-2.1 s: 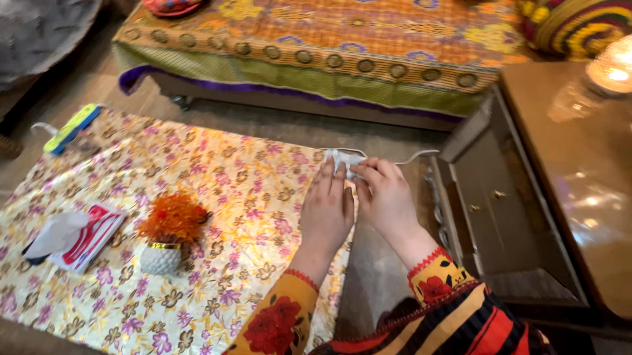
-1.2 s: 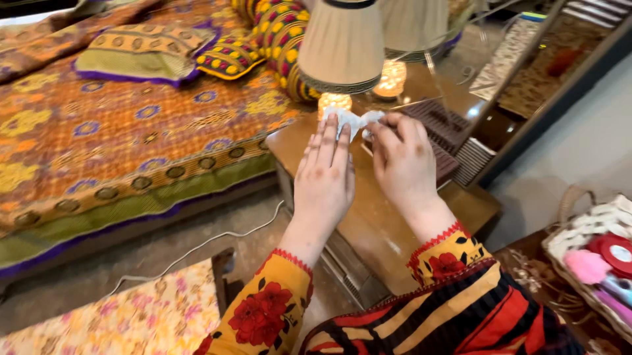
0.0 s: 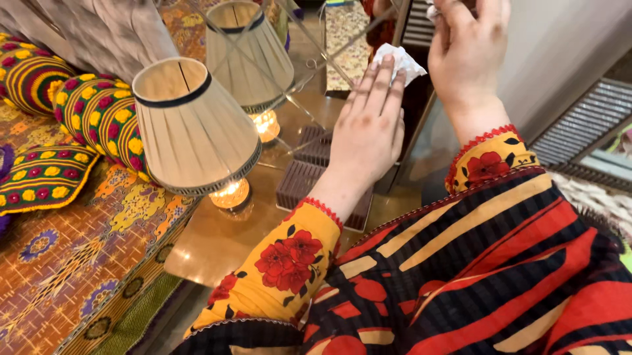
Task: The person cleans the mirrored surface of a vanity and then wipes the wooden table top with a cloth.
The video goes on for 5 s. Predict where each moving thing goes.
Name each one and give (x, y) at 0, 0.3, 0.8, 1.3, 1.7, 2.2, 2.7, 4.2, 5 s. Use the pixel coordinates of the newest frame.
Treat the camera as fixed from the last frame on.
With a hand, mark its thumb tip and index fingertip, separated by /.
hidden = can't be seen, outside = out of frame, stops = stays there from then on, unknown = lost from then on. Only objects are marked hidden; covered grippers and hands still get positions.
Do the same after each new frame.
folded white tissue: (399, 65) (396, 43) outside outside outside outside outside outside outside
crumpled white tissue: (433, 12) outside outside outside outside outside outside outside outside
left hand: (397, 113)/(398, 69) (395, 96)/(396, 51) (406, 55)/(412, 5) (393, 35)/outside (388, 26)/outside (399, 7)/outside outside outside (370, 22)/outside
right hand: (445, 22)/(441, 6) (443, 24)/(436, 6) outside (436, 1)/outside (422, 19)/outside (432, 0)/outside outside outside outside

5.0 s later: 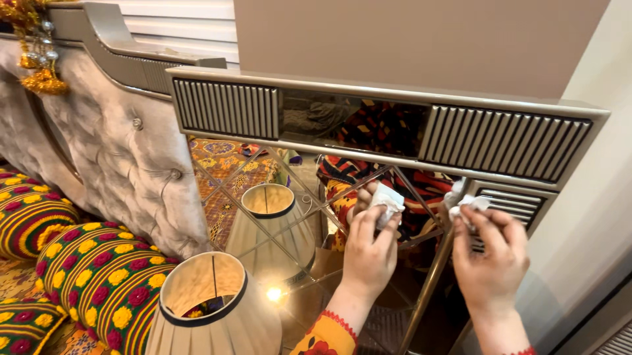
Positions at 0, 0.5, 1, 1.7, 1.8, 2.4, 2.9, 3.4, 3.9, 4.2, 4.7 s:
folded white tissue: (387, 202) (387, 212) (351, 195) (389, 210) (387, 210) (385, 212) (383, 211) (393, 202) (385, 201) (380, 202) (383, 211)
crumpled white tissue: (470, 206) (420, 170) (405, 197) (452, 212) (471, 203) (484, 203) (508, 165) (499, 176) (469, 191) (471, 232) (462, 233)
left hand: (394, 234)/(397, 215) (393, 241)/(395, 227) (358, 222)/(360, 207) (388, 240)/(395, 224) (389, 238)/(394, 223) (387, 238)/(393, 224) (387, 238)/(394, 223) (393, 233)/(399, 218) (388, 228)/(391, 215) (385, 227)/(389, 214) (388, 237)/(393, 225)
right hand: (460, 221)/(469, 210) (414, 188)/(417, 169) (407, 220)/(408, 208) (454, 232)/(455, 221) (469, 220)/(473, 214) (479, 220)/(486, 208) (499, 184)/(506, 176) (490, 194)/(496, 182) (467, 209)/(470, 193) (466, 249)/(471, 234) (456, 250)/(462, 236)

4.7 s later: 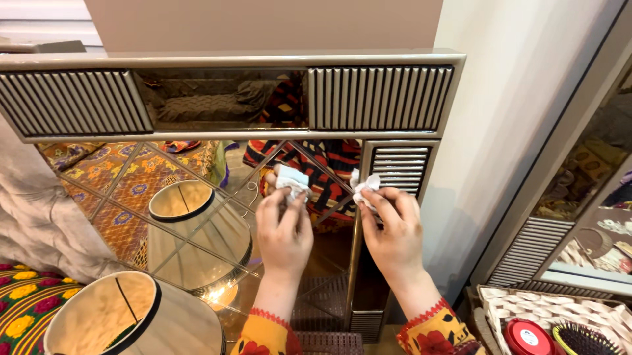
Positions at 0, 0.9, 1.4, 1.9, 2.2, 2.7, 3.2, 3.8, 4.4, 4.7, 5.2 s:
folded white tissue: (291, 182) (260, 184) (228, 189) (226, 192) (288, 198) (258, 188) (258, 188) (255, 191) (261, 186) (254, 183) (275, 165)
crumpled white tissue: (366, 188) (310, 187) (264, 172) (288, 184) (296, 174) (313, 187) (315, 181) (298, 188) (290, 159) (323, 148) (326, 118)
left hand: (302, 208)/(303, 195) (269, 209)/(268, 196) (244, 210)/(239, 196) (243, 213)/(237, 200) (299, 234)/(296, 215) (268, 213)/(264, 199) (269, 212)/(266, 199) (266, 215)/(264, 202) (273, 214)/(270, 198) (267, 209)/(263, 196) (286, 192)/(281, 171)
right hand: (364, 206)/(365, 192) (309, 207)/(307, 192) (276, 202)/(264, 182) (297, 209)/(287, 191) (295, 198)/(292, 182) (312, 207)/(311, 193) (316, 199)/(314, 184) (303, 208)/(297, 195) (294, 179)/(290, 163) (323, 164)/(324, 150) (324, 138)/(328, 122)

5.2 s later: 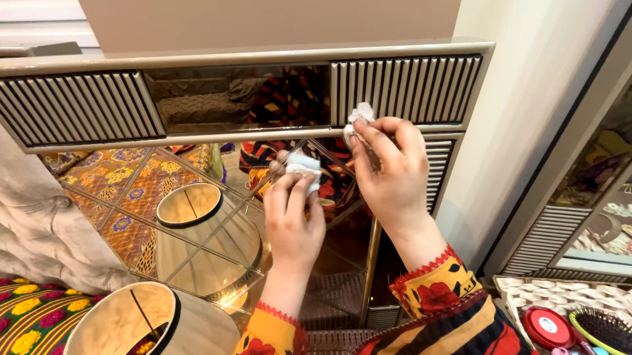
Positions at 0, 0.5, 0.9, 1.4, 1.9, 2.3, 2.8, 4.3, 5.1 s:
folded white tissue: (303, 170) (290, 160) (318, 165) (325, 186) (324, 207) (324, 209) (322, 201) (294, 166) (286, 172)
crumpled white tissue: (359, 120) (387, 122) (389, 156) (385, 201) (368, 201) (377, 227) (374, 217) (351, 166) (316, 184)
left hand: (314, 196)/(310, 175) (300, 183)/(291, 159) (326, 192)/(324, 167) (332, 210)/(332, 190) (338, 234)/(329, 211) (333, 233)/(329, 212) (330, 222)/(327, 206) (304, 187)/(299, 167) (295, 197)/(293, 177)
right hand: (357, 141)/(361, 124) (384, 134)/(400, 104) (387, 166)/(393, 150) (384, 210)/(387, 199) (368, 212)/(370, 201) (378, 237)/(382, 227) (372, 226)/(378, 215) (354, 179)/(352, 169) (326, 201)/(313, 189)

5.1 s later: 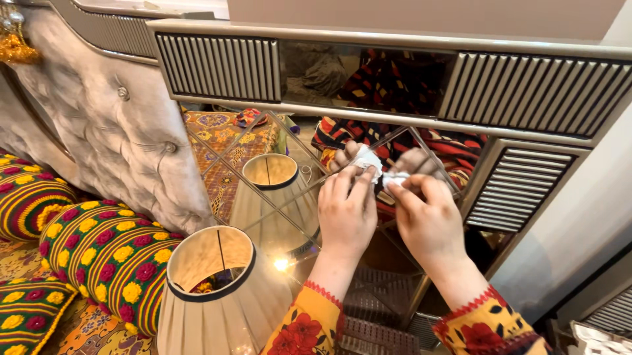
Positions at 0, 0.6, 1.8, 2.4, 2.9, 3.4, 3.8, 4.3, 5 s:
folded white tissue: (366, 162) (333, 146) (340, 175) (366, 160) (340, 151) (377, 138) (356, 138) (377, 142) (345, 156)
crumpled white tissue: (395, 180) (388, 150) (398, 191) (431, 142) (470, 141) (427, 133) (452, 134) (444, 139) (473, 126)
left hand: (370, 188)/(373, 168) (341, 167)/(336, 149) (345, 198)/(342, 181) (373, 185)/(372, 164) (348, 172)/(343, 152) (384, 158)/(382, 134) (363, 159)/(359, 137) (384, 165)/(381, 142) (353, 179)/(346, 157)
right hand: (400, 200)/(390, 185) (389, 167)/(387, 152) (401, 208)/(394, 194) (437, 156)/(431, 139) (472, 152)/(475, 142) (437, 150)/(429, 131) (460, 152)/(453, 132) (453, 155)/(449, 136) (469, 144)/(484, 127)

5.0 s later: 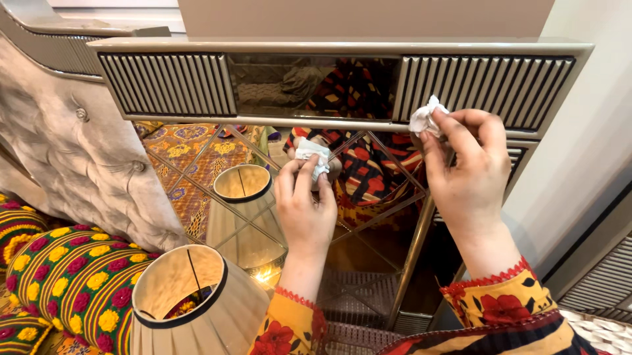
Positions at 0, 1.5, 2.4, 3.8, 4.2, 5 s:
folded white tissue: (313, 157) (343, 143) (345, 148) (361, 94) (328, 80) (302, 130)
crumpled white tissue: (429, 116) (449, 194) (459, 120) (442, 139) (461, 134) (411, 145)
left hand: (323, 178)/(314, 158) (353, 165)/(349, 146) (354, 169)/(349, 149) (370, 121)/(368, 95) (337, 107)/(334, 80) (313, 145)/(305, 127)
right hand: (427, 134)/(439, 117) (452, 202)/(460, 192) (464, 133)/(473, 118) (445, 161)/(438, 141) (461, 152)/(458, 141) (403, 165)/(410, 149)

